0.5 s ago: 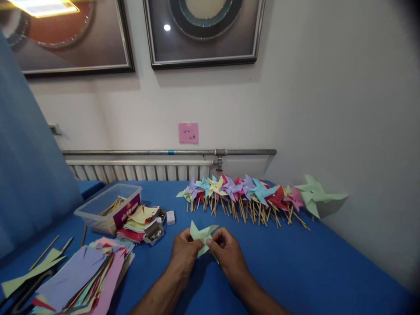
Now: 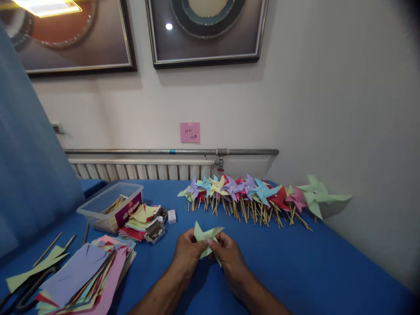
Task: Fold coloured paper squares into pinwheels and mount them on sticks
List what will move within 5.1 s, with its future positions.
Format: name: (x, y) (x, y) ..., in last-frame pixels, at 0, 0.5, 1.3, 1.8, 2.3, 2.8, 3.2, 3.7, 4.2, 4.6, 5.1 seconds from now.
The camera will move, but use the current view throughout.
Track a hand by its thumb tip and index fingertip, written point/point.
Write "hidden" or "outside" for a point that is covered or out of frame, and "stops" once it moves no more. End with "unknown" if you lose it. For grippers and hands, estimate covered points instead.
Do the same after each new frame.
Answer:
left hand: (214, 241)/(208, 235) (205, 238)/(203, 233) (210, 239)/(204, 236) (209, 242)/(205, 237) (204, 239)/(202, 233) (208, 241)/(205, 235) (212, 242)/(206, 236) (212, 242)/(207, 235) (212, 244)/(209, 238) (212, 240)/(205, 238) (210, 240)/(205, 237)

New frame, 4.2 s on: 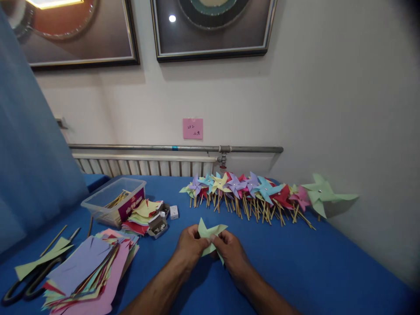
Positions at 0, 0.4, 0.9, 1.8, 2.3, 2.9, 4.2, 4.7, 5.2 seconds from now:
light green paper pinwheel: (211, 236) (211, 235) (211, 236) (221, 231) (213, 239) (213, 238) (214, 237) stops
left hand: (214, 240)/(212, 234) (214, 236)/(208, 234) (213, 236)/(208, 233) (160, 220)/(162, 224) (159, 228)/(162, 231) (161, 226)/(163, 230) (182, 229)/(182, 234) (184, 231)/(183, 234) (193, 247)/(194, 249)
right hand: (208, 232)/(211, 240) (209, 233)/(212, 240) (208, 234)/(210, 238) (221, 225)/(222, 231) (213, 233)/(212, 236) (213, 234)/(212, 237) (213, 233)/(211, 235) stops

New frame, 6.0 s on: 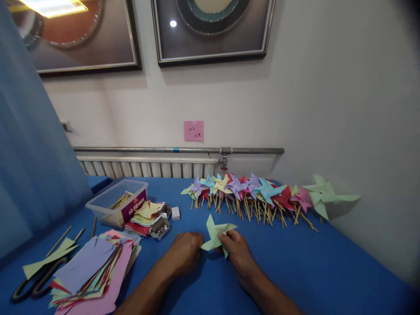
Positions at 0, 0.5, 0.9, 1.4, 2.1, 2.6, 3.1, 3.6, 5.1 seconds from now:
left hand: (196, 249)/(202, 251) (196, 249)/(200, 255) (196, 249)/(199, 251) (194, 248)/(196, 253) (208, 235)/(211, 239) (215, 237)/(211, 245) (211, 235)/(209, 243) stops

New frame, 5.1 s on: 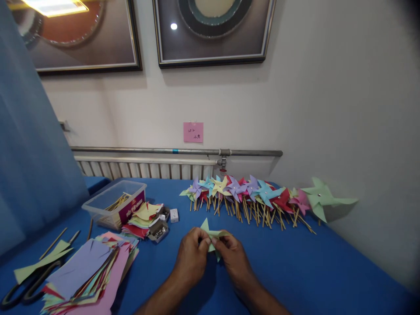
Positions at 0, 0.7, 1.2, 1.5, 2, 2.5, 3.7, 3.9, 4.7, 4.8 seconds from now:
left hand: (207, 238)/(207, 244) (206, 238)/(207, 245) (206, 238)/(207, 244) (206, 238)/(207, 244) (205, 237)/(206, 244) (206, 238)/(207, 241) (213, 240)/(208, 231) (211, 240)/(209, 232) (211, 241)/(210, 236) (210, 242)/(209, 237)

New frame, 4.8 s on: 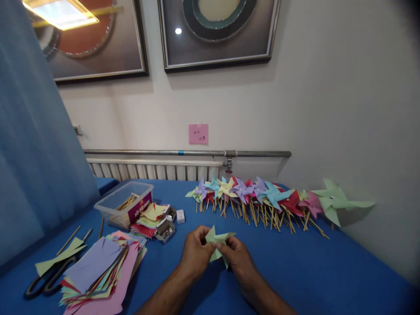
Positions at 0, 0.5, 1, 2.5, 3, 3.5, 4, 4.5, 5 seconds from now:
light green paper pinwheel: (218, 242) (219, 244) (221, 241) (224, 235) (224, 236) (226, 236) (223, 236) stops
left hand: (216, 243)/(215, 238) (211, 226)/(207, 232) (216, 234)/(212, 239) (227, 249)/(221, 253) (225, 246)/(221, 252) (224, 249)/(220, 254) (225, 248)/(220, 253) (218, 243)/(215, 245) (212, 235)/(217, 226)
right hand: (215, 240)/(214, 239) (217, 238)/(216, 240) (221, 234)/(218, 236) (224, 233)/(224, 235) (224, 234)/(225, 236) (224, 233)/(224, 236) (224, 234)/(224, 237) (224, 233)/(225, 236) (219, 236)/(219, 238)

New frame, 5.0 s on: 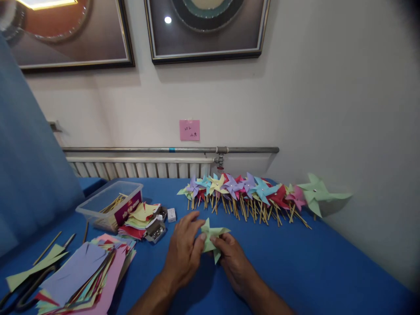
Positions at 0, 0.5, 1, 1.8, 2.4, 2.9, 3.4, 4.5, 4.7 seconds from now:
left hand: (202, 234)/(207, 223) (201, 230)/(209, 231) (207, 238)/(214, 239) (188, 219)/(193, 218) (121, 192)/(117, 194) unknown

